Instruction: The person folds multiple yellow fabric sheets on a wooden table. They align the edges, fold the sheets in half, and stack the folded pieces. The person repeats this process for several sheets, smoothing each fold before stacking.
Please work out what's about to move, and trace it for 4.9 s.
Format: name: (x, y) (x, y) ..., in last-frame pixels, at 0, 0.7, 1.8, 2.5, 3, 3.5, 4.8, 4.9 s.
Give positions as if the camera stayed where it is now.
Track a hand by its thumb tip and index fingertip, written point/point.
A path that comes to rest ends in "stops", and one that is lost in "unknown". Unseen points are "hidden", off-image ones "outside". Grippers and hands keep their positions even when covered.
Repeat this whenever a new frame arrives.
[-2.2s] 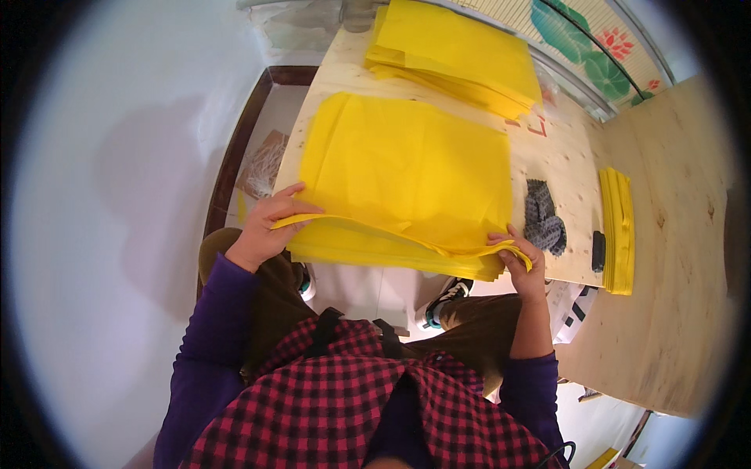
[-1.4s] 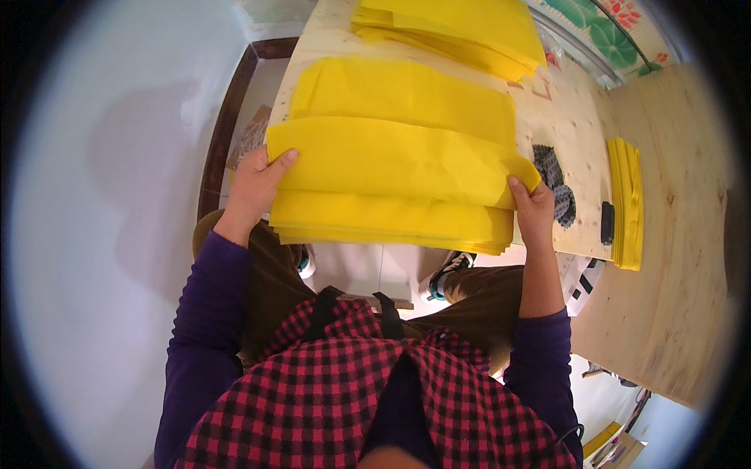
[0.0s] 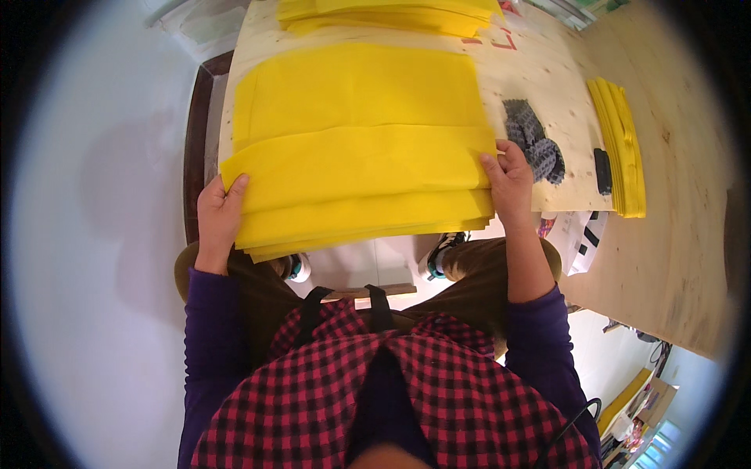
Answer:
left hand: (244, 176)/(249, 172) (248, 179)/(247, 177) (264, 171)/(247, 178) (255, 177)/(247, 174) (440, 168)/(427, 125) (277, 166)/(248, 137) (234, 209)/(241, 189) (241, 214)/(258, 200)
right hand: (481, 153)/(485, 143) (481, 155)/(492, 135) (269, 192)/(277, 132) (428, 158)/(461, 122) (427, 156)/(458, 118) (427, 154)/(460, 117) (485, 184)/(470, 180) (487, 180)/(467, 184)

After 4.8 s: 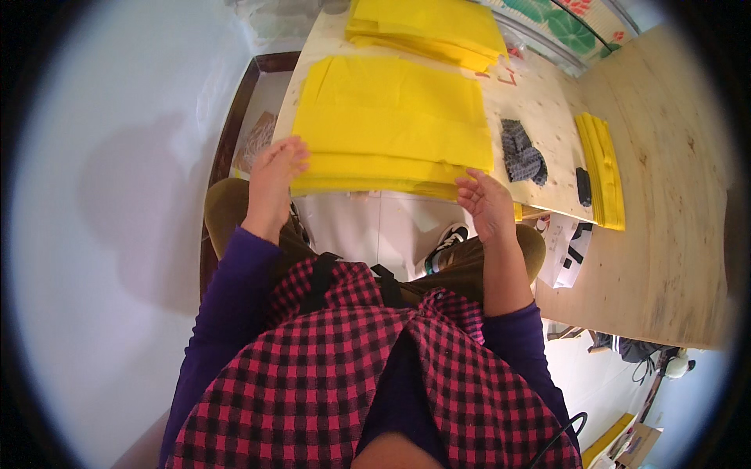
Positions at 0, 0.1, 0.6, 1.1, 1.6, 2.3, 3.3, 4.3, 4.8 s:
left hand: (289, 148)/(295, 140) (293, 155)/(306, 153) (288, 136)/(297, 136) (299, 99)/(302, 102) (322, 80)/(321, 80) (318, 80)/(318, 73) (299, 92)/(307, 85) (302, 93)/(306, 84) (306, 105)/(313, 100)
right hand: (483, 170)/(472, 169) (485, 168)/(469, 172) (490, 156)/(486, 164) (493, 138)/(484, 145) (474, 99)/(470, 100) (484, 100)/(481, 97) (484, 109)/(482, 106) (472, 109)/(477, 106) (479, 120)/(477, 112)

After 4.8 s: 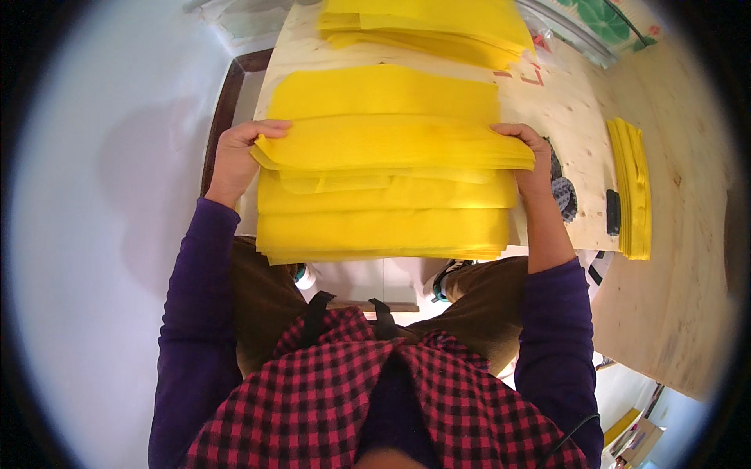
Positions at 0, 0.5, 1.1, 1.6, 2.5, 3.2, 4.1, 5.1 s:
left hand: (275, 139)/(283, 133) (269, 137)/(279, 129) (268, 138)/(281, 133) (263, 141)/(278, 136) (263, 143)/(278, 138) (268, 142)/(280, 139) (396, 134)/(364, 98) (341, 137)/(301, 106)
right hand: (499, 140)/(496, 130) (500, 144)/(497, 138) (499, 148)/(497, 143) (523, 139)/(516, 122) (520, 110)/(525, 96) (430, 150)/(467, 119) (433, 147)/(475, 120) (432, 136)/(469, 108)

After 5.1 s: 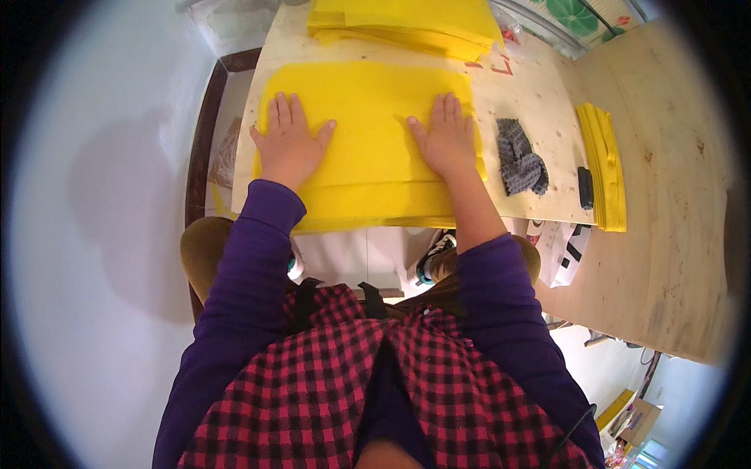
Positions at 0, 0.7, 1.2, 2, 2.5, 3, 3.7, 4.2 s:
yellow fabric sheet: (370, 141) (365, 137) (366, 137) (373, 137) (384, 143) (430, 160) (567, 214) (626, 176)
left hand: (327, 123)/(289, 96) (399, 118)/(381, 81) (303, 122)/(268, 100) (306, 122)/(270, 100) (294, 119)/(262, 95) (359, 209)/(377, 209) (541, 186)/(545, 173) (626, 139)/(626, 138)

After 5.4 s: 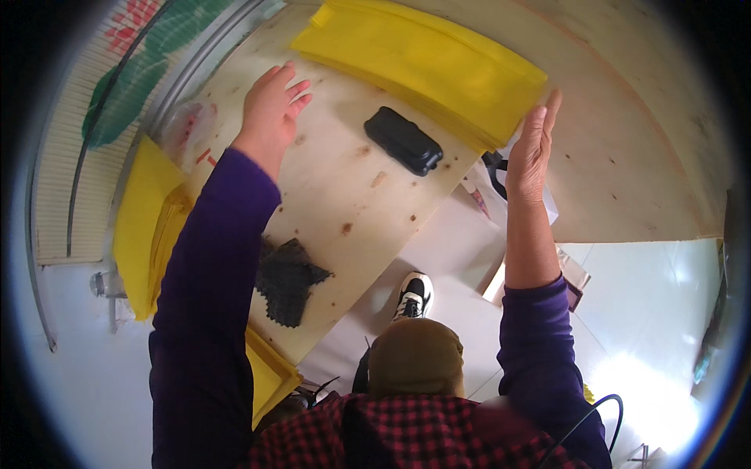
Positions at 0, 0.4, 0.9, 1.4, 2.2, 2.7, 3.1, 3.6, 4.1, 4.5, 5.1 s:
yellow fabric sheet: (268, 373) (268, 373) (268, 373) (268, 373) (226, 352) (222, 354) (216, 355) (216, 357) (213, 357) (210, 356) (212, 362)
left hand: (291, 66)/(283, 67) (168, 268)/(172, 238) (167, 399)/(160, 383) (180, 412)/(178, 401) (192, 378)/(187, 370) (191, 379)/(188, 372) (190, 381)/(186, 375) (192, 384)/(187, 378) (197, 390)/(193, 384) (203, 396)/(199, 389) (209, 402)/(205, 395)
right hand: (540, 104)/(554, 92) (547, 105)/(555, 89) (392, 215)/(393, 162) (217, 301)/(209, 284) (214, 296)/(213, 282) (220, 304)/(214, 285) (219, 313)/(213, 296) (222, 312)/(220, 296) (225, 316)/(224, 301) (219, 313)/(218, 299) (235, 340)/(231, 326)

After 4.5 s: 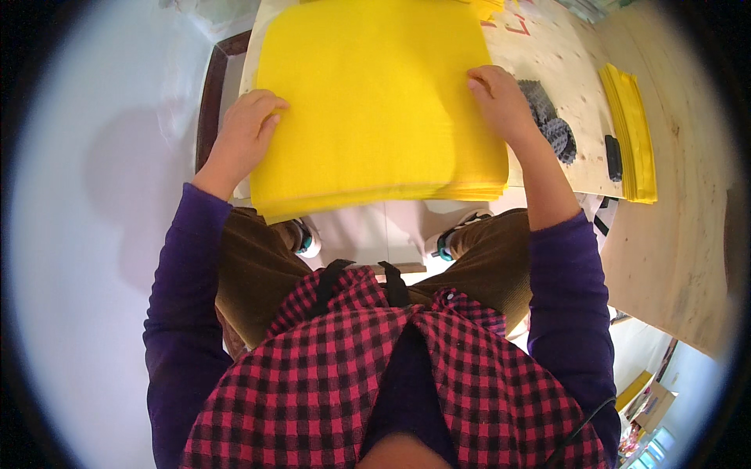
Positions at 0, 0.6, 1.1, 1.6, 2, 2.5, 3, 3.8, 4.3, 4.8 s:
left hand: (270, 119)/(279, 107) (274, 133)/(283, 119) (279, 153)/(281, 119) (274, 148)/(276, 123) (271, 146)/(272, 132) (273, 142)/(275, 131) (271, 136)/(274, 128) (275, 132)/(274, 126) stops
right hand: (473, 85)/(474, 77) (470, 114)/(470, 102) (501, 125)/(504, 104) (499, 134)/(503, 116) (504, 132)/(505, 116) stops

